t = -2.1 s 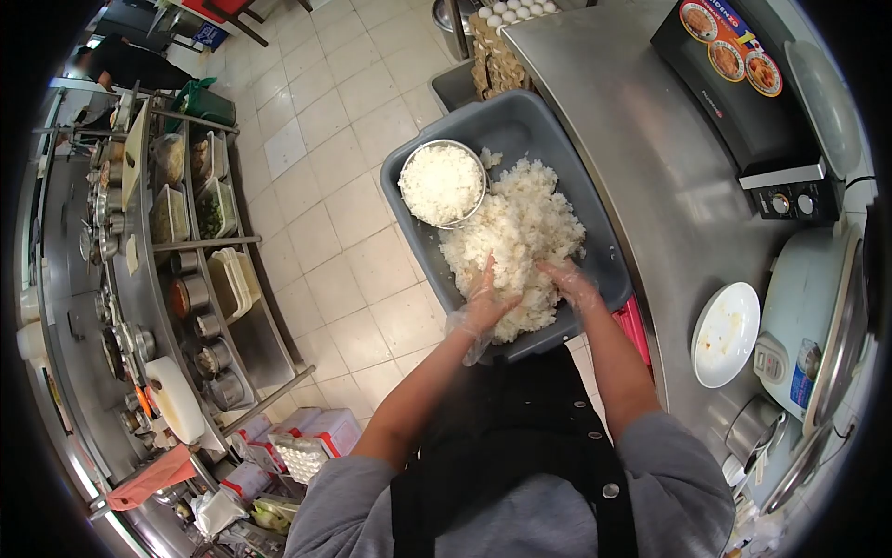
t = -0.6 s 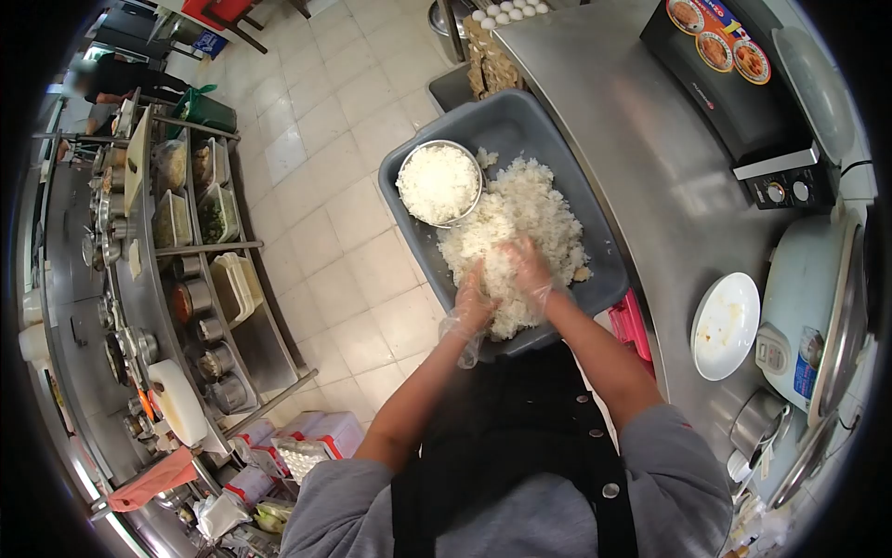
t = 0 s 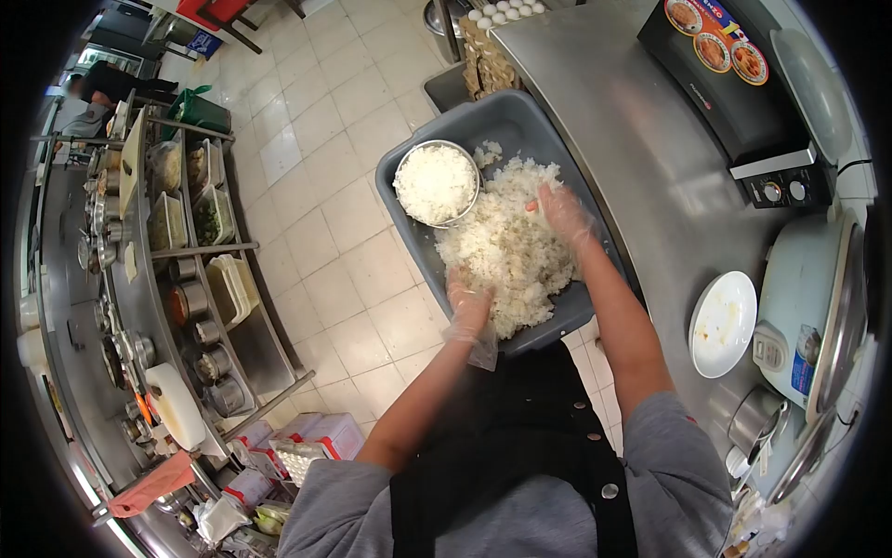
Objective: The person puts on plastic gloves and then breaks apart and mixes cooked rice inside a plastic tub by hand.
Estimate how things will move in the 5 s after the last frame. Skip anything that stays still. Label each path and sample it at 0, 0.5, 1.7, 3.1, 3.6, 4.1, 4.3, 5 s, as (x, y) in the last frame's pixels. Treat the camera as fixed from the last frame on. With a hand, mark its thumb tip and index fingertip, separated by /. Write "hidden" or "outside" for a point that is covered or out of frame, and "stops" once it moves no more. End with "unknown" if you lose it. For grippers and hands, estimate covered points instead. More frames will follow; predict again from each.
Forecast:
left hand: (492, 292)/(461, 263) (490, 282)/(465, 282) (505, 249)/(489, 257) (490, 294)/(473, 281) (490, 290)/(468, 273) (477, 243)/(445, 224) (478, 244)/(447, 229) (485, 246)/(468, 237)
right hand: (537, 193)/(545, 189) (549, 256)/(553, 258) (540, 224)/(543, 213) (532, 252)/(542, 237) (543, 210)/(554, 198) (532, 239)/(520, 202) (515, 270)/(493, 235) (540, 197)/(542, 175)

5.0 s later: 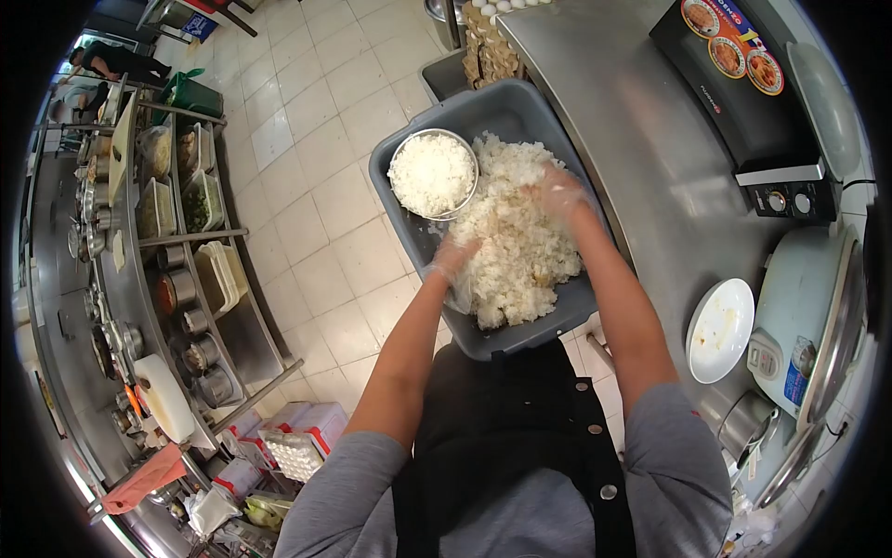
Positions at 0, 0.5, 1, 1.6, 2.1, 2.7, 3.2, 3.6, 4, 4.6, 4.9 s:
left hand: (481, 240)/(464, 230) (487, 266)/(469, 253) (476, 265)/(464, 251) (464, 254)/(442, 226) (475, 233)/(456, 225) (496, 251)/(481, 231) (528, 260)/(514, 216) (527, 270)/(517, 253) (495, 240)/(481, 251) (491, 262)/(477, 239) (521, 281)/(500, 240)
right hand: (541, 192)/(543, 169) (487, 242)/(482, 226) (540, 228)/(545, 220) (522, 259)/(525, 238) (512, 238)/(527, 232) (517, 233)/(517, 231) (503, 247)/(505, 216) (506, 244)/(512, 221) (517, 202)/(541, 199) (547, 197)/(527, 174) (510, 213)/(503, 197)

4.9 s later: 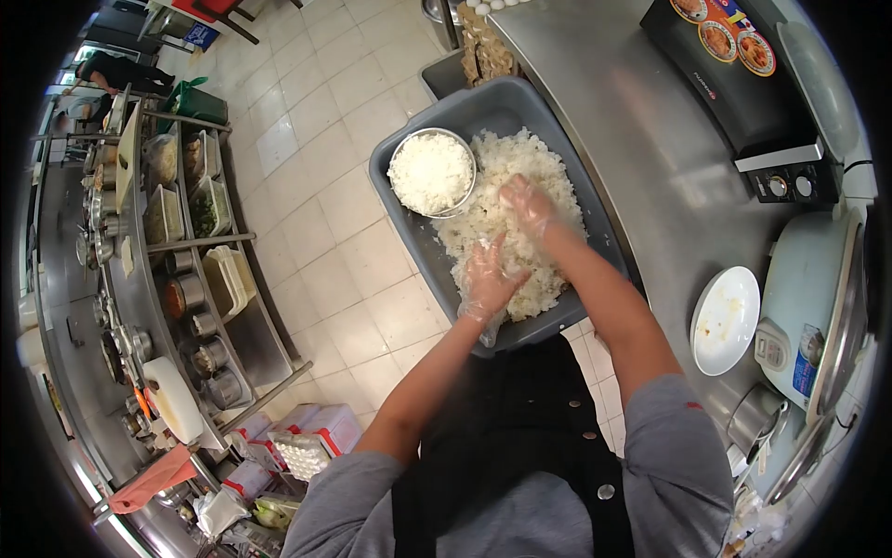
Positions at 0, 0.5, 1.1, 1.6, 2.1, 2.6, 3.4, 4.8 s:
left hand: (521, 275)/(499, 235) (505, 295)/(502, 246) (500, 290)/(495, 245) (509, 286)/(510, 251) (503, 255)/(494, 233) (543, 181)/(533, 127) (497, 238)/(488, 246) (494, 255)/(477, 219)
right hand: (509, 208)/(502, 193) (540, 190)/(545, 183) (523, 244)/(513, 226) (515, 159)/(540, 155) (530, 168)/(532, 149) (549, 254)/(552, 237) (532, 237)/(518, 246) (539, 215)/(524, 217)

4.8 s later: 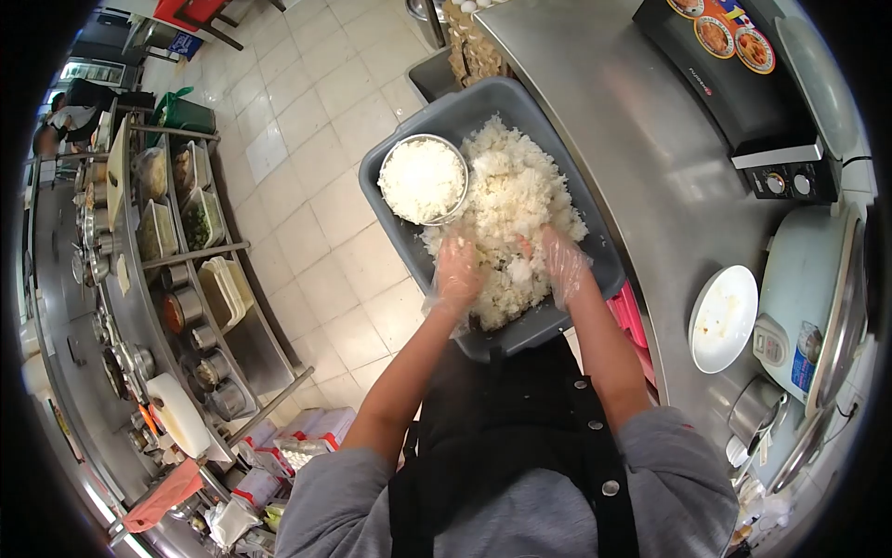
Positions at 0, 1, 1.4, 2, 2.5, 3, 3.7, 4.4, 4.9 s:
left hand: (489, 261)/(471, 227) (499, 244)/(497, 245) (486, 239)/(475, 246) (521, 192)/(505, 155) (470, 243)/(460, 225) (495, 237)/(478, 237) (496, 180)/(485, 193) (513, 205)/(503, 161) (513, 236)/(496, 205)
right hand: (534, 219)/(518, 221) (487, 272)/(501, 243) (512, 219)/(519, 214) (541, 165)/(539, 156) (537, 240)/(543, 226) (495, 246)/(501, 240) (538, 163)/(533, 179) (523, 208)/(527, 170) (533, 231)/(525, 206)

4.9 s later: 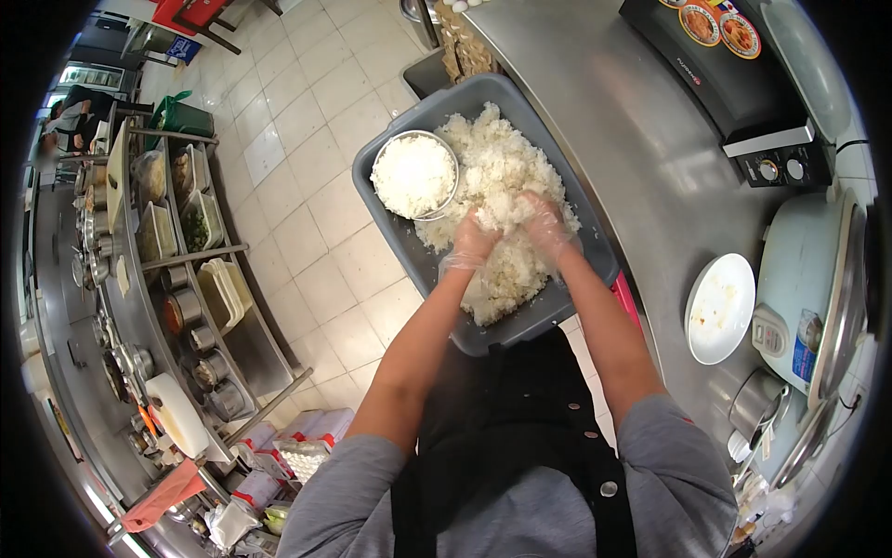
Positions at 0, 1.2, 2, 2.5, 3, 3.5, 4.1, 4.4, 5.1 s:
left hand: (504, 229)/(488, 199) (489, 266)/(485, 266) (475, 210)/(476, 217) (471, 250)/(445, 217) (491, 281)/(472, 243) (499, 285)/(500, 269) (464, 231)/(475, 232) (456, 243)/(461, 248) (457, 239)/(430, 209)
right hand: (525, 224)/(516, 199) (492, 268)/(499, 273) (528, 176)/(550, 164) (532, 220)/(528, 190) (493, 315)/(496, 280) (488, 299)/(499, 267) (518, 214)/(534, 215) (525, 192)/(516, 167) (526, 244)/(536, 230)

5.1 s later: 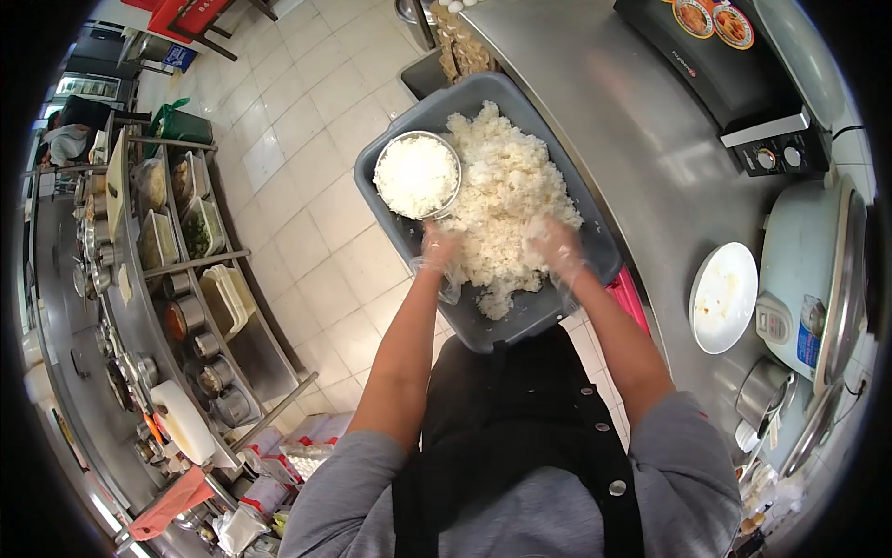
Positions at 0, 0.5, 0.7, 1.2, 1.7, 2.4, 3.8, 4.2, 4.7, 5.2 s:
pile of cooked white rice: (503, 204) (509, 200) (508, 201) (509, 209) (516, 217) (517, 220) (513, 207) (508, 215) (513, 223) (508, 215)
left hand: (460, 237)/(432, 208) (480, 254)/(448, 233) (466, 243)/(470, 243) (472, 230)/(474, 215) (490, 273)/(491, 230) (466, 265)/(466, 238) (464, 269)/(460, 260) (470, 272)/(469, 257) (456, 278)/(458, 263) (436, 288)/(442, 276)
right hand: (529, 239)/(538, 225) (486, 235)/(488, 222) (480, 257)/(484, 247) (513, 229)/(519, 215) (528, 255)/(554, 237) (505, 243)/(534, 238) (490, 261)/(492, 254) (507, 213)/(500, 186) (517, 246)/(506, 224) (489, 224)/(489, 226)

